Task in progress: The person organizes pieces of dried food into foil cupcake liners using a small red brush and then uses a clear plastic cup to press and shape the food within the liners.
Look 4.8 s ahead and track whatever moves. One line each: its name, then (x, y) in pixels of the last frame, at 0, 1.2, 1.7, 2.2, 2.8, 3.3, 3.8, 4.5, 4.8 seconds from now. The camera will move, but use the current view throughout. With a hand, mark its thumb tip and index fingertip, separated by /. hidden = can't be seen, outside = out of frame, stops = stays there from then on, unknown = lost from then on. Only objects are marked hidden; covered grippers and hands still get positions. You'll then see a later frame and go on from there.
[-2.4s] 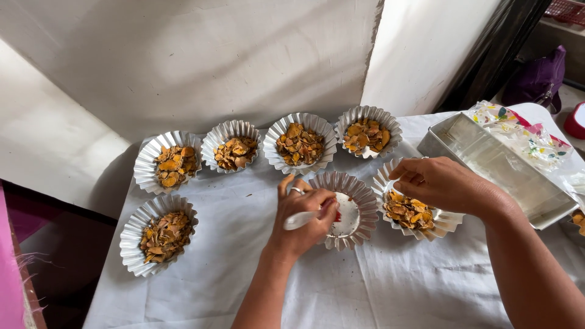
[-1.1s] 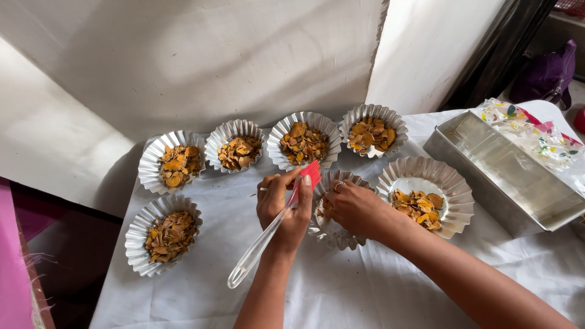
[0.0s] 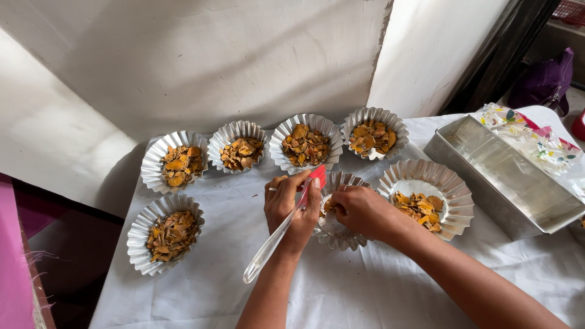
red silicone brush with clear handle: (287, 219) (280, 212) (274, 211) (270, 212) (269, 212) (273, 217) stops
left hand: (316, 179)/(309, 173) (317, 185)/(315, 180) (310, 178)/(307, 172) (304, 176)/(300, 170) (301, 174)/(298, 170) (317, 184)/(315, 179) (316, 187)/(315, 183) (312, 181)/(310, 177) (314, 181)/(311, 177)
right hand: (337, 212)/(334, 210) (418, 190)/(416, 194) (360, 207)/(353, 208) (338, 204)/(334, 201) (330, 207)/(337, 209) (347, 191)/(346, 189) (407, 198)/(407, 202) (337, 220)/(340, 221) (347, 216)/(353, 218)

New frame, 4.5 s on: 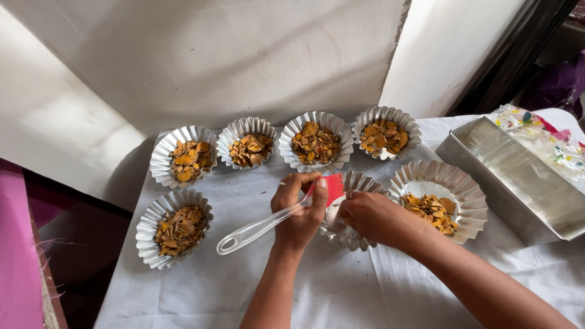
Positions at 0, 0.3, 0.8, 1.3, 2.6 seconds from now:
red silicone brush with clear handle: (283, 213) (285, 214) (298, 216) (285, 214) (270, 223)
left hand: (322, 180)/(319, 176) (324, 180)/(320, 176) (338, 188)/(335, 184) (323, 184)/(322, 180) (301, 178)/(299, 173)
right hand: (344, 220)/(347, 221) (354, 216)/(359, 218) (364, 189)/(361, 188) (427, 191)/(426, 202) unknown

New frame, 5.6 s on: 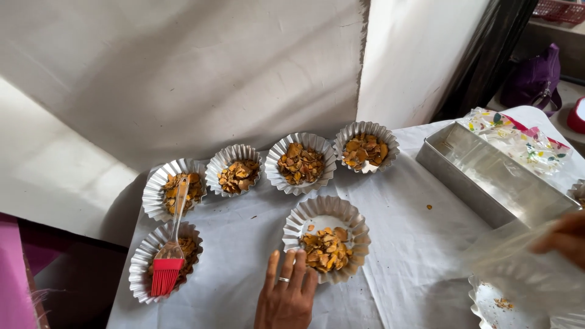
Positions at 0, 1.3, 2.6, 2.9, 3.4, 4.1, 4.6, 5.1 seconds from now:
fluted metal tin of dried slices: (326, 239) (323, 241) (323, 241) (327, 242) (352, 242) stops
clear plastic cup-like pouch: (516, 254) (402, 298) (387, 223) (396, 212) (382, 217) (387, 219) (385, 219) (373, 227)
bunch of dried orange-brown slices: (326, 249) (326, 249) (326, 249) (326, 253) (349, 252) (354, 252) (338, 231) (341, 214)
left hand: (309, 277)/(310, 272) (385, 304)/(373, 299) (341, 229)/(328, 203) (290, 229)/(289, 216) (320, 219)/(319, 210) (360, 246)/(339, 239) (352, 229)/(340, 226) (347, 217)/(337, 215)
right hand: (532, 245)/(536, 240) outside/(472, 294) (378, 240)/(401, 201) (390, 227)/(412, 191) (378, 234)/(379, 185) (384, 238)/(379, 191) (383, 239)/(378, 191) (363, 246)/(371, 200)

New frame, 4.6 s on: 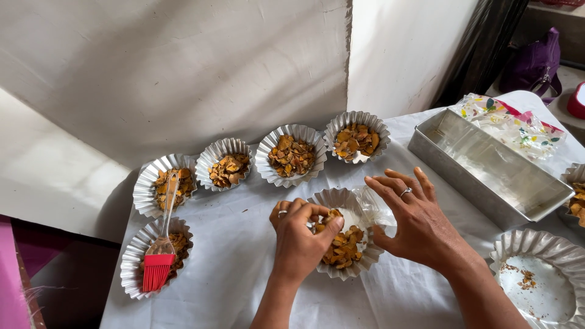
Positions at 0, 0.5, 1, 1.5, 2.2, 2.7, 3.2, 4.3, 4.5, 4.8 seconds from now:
clear plastic cup-like pouch: (375, 209) (361, 217) (366, 208) (388, 191) (377, 205) (375, 208) (365, 215) (392, 190) (385, 193) (378, 196)
bunch of dried orange-brown slices: (327, 222) (328, 205) (345, 248) (337, 245) (349, 234) (346, 232) (340, 215) (354, 236) (356, 233) (354, 229)
left hand: (341, 220)/(330, 217) (334, 208)/(324, 206) (330, 215)/(331, 192) (335, 261)/(322, 229) (345, 241)/(334, 228) (344, 232)/(333, 230) (332, 209)/(331, 214) (348, 228)/(340, 210) (365, 245)/(346, 219) (361, 244)/(346, 227)
right hand: (373, 229)/(366, 181) (352, 236)/(358, 190) (362, 234)/(369, 180) (378, 213)/(392, 160) (372, 226)/(372, 177) (374, 228)/(369, 182) (361, 239)/(359, 189) (387, 213)/(397, 160) (382, 215)/(391, 160) (381, 218)/(385, 161)

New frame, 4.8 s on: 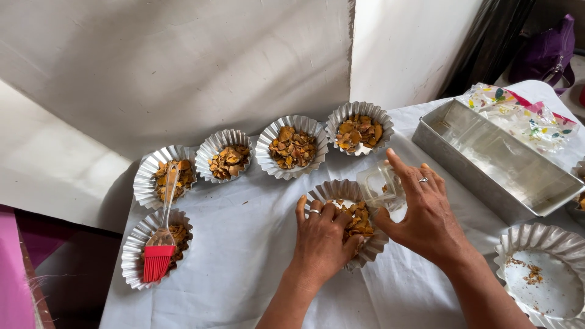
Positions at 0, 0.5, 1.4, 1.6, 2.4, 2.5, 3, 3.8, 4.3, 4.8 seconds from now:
clear plastic cup-like pouch: (381, 188) (380, 197) (362, 212) (368, 209) (380, 210) (380, 210) (390, 183) (376, 197) (376, 198) (364, 206)
bunch of dried orange-brown slices: (356, 221) (345, 219) (338, 207) (343, 208) (348, 229) (348, 229) (348, 229) (354, 229) (357, 230) (324, 200)
left hand: (362, 237)/(348, 219) (345, 217)/(336, 209) (344, 211)/(335, 188) (340, 217)/(346, 191) (366, 238)/(364, 211) (367, 242)/(366, 212) (338, 211)/(332, 195) (362, 239)/(344, 211) (358, 231)/(350, 225) (331, 206)/(326, 205)
right hand: (383, 211)/(389, 152) (389, 217)/(376, 167) (370, 228)/(354, 183) (368, 231)/(360, 177) (360, 244)/(369, 169) (364, 244)/(368, 175) (372, 206)/(395, 160) (365, 221)/(377, 170) (369, 222)/(374, 172) (348, 230)/(367, 181)

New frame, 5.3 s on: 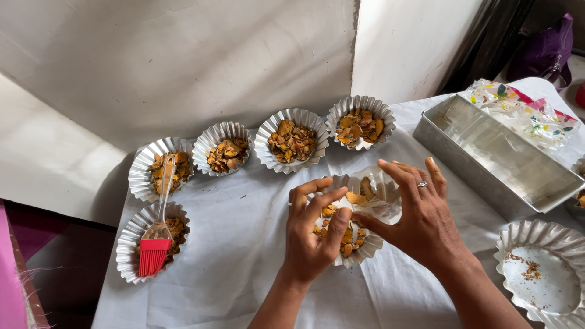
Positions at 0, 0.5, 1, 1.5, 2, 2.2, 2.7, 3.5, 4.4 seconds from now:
clear plastic cup-like pouch: (375, 195) (369, 201) (367, 206) (391, 186) (385, 189) (383, 189) (374, 205) (370, 208) (364, 202)
bunch of dried orange-brown slices: (358, 195) (371, 194) (382, 193) (393, 192) (384, 189) (381, 190) hidden hidden hidden
left hand: (345, 212)/(343, 190) (374, 229)/(365, 199) (377, 235)/(366, 209) (344, 227)/(337, 211) (349, 240)/(334, 222) (351, 238)/(338, 216) (354, 224)/(339, 195) (356, 221)/(353, 199) (359, 228)/(359, 204)
right hand: (357, 220)/(381, 164) (360, 226)/(371, 172) (368, 227)/(363, 180) (384, 207)/(389, 166) (379, 215)/(386, 160) (379, 216)/(385, 162) (365, 226)/(365, 175) (356, 227)/(359, 179) (352, 229)/(363, 174)

